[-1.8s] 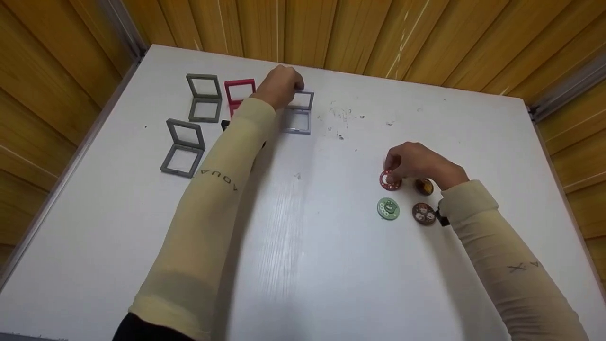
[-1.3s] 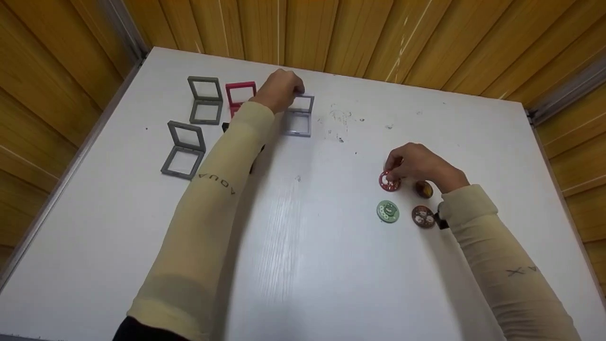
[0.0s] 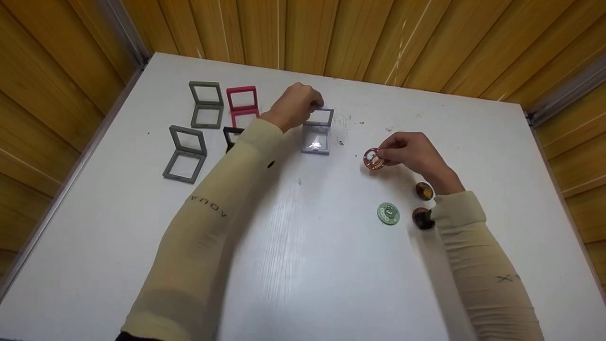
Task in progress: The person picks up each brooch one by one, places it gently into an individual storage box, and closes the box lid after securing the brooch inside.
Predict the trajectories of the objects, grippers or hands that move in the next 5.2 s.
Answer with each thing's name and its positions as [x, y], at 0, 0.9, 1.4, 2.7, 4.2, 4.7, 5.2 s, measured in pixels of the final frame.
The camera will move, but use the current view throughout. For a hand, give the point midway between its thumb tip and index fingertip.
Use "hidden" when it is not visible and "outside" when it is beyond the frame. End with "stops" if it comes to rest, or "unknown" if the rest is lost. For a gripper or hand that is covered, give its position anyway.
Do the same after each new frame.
lavender hinged display box: [317, 132] [331, 144] [336, 150] [338, 163] stops
round red brooch with white figure: [374, 159] [363, 146] [355, 148] [346, 153] [337, 168] stops
left hand: [326, 112] [340, 122] [342, 128] [345, 140] stops
right hand: [384, 156] [375, 144] [368, 146] [359, 153] [348, 165] stops

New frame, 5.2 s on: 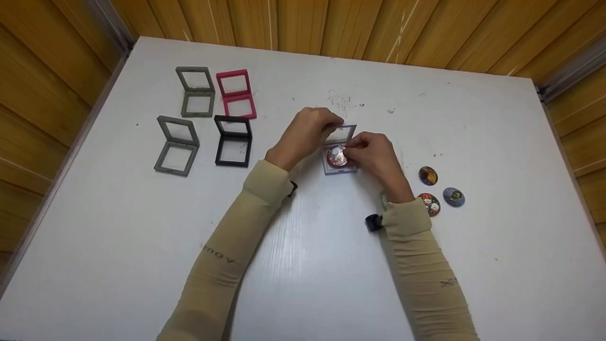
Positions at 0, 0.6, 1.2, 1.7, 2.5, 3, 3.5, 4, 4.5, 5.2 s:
left hand: [346, 127] [345, 128] [345, 128] [346, 128] [346, 131] [347, 135] [346, 144] [347, 158] [346, 164] [344, 166]

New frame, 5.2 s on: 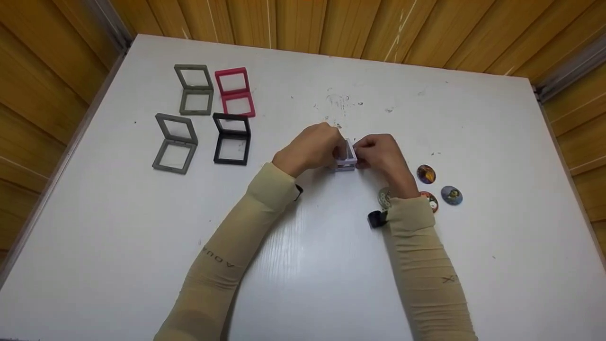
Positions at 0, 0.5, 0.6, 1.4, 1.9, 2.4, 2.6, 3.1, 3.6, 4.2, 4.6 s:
left hand: [343, 164] [342, 153] [338, 143] [325, 145] [330, 145] stops

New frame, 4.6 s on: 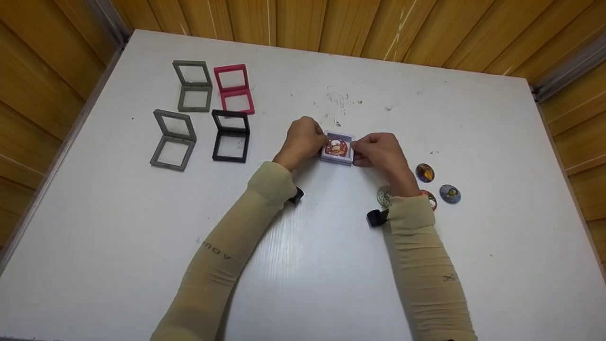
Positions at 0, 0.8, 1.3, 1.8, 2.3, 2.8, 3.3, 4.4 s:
left hand: [330, 144] [331, 144] [331, 144] [331, 144] [331, 143] [331, 144] [332, 143] [319, 111]

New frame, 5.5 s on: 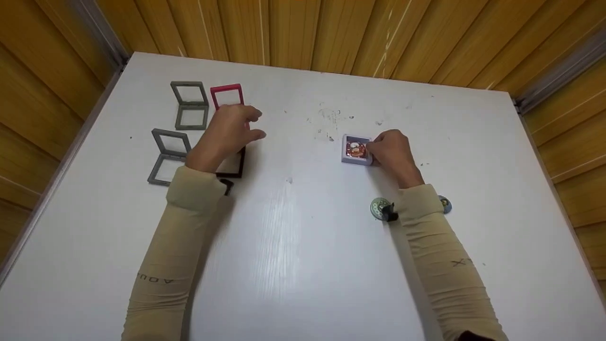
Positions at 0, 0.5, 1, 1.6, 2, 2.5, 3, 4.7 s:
lavender hinged display box: [357, 151] [370, 144] [384, 137] [398, 132] [410, 129] [427, 128] hidden [441, 124]
round red brooch with white figure: [356, 150] [370, 143] [384, 136] [398, 131] [410, 128] [427, 127] hidden [441, 123]
black hinged display box: [232, 160] [232, 160] [228, 152] [230, 151] [236, 150] [246, 150] [261, 146] [298, 147]
left hand: [268, 129] [242, 133] [226, 134] [230, 134] [233, 134] [245, 133] [259, 130] [300, 132]
right hand: [378, 153] [390, 146] [404, 139] [417, 135] [433, 131] [452, 129] unknown

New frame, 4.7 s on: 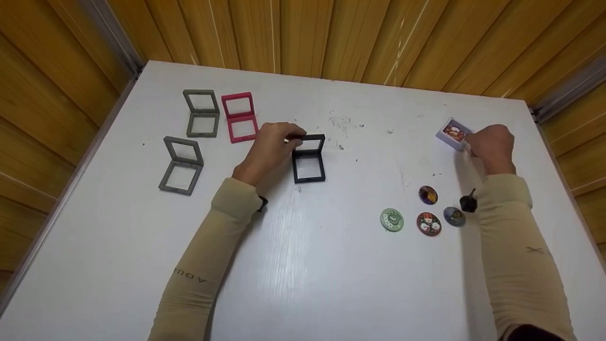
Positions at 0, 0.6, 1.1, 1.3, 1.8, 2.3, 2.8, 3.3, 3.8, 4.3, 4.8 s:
black hinged display box: [308, 157] [315, 159] [322, 159] [324, 159] [328, 159] [331, 161] [335, 162] [340, 163] [344, 164] [348, 167] [349, 168]
round purple and yellow brooch: [428, 195] [428, 195] [428, 195] [428, 194] [427, 195] [425, 191] [411, 175] [386, 167] [363, 164] [356, 169] [352, 174]
left hand: [309, 141] [316, 141] [324, 140] [326, 141] [331, 141] [335, 143] [338, 144] [341, 145] [345, 146] [348, 148] [349, 149]
right hand: [479, 143] [452, 168] [436, 188] [434, 193] [434, 197] [434, 190] [420, 173] [398, 165] [374, 162] [369, 166] [362, 170]

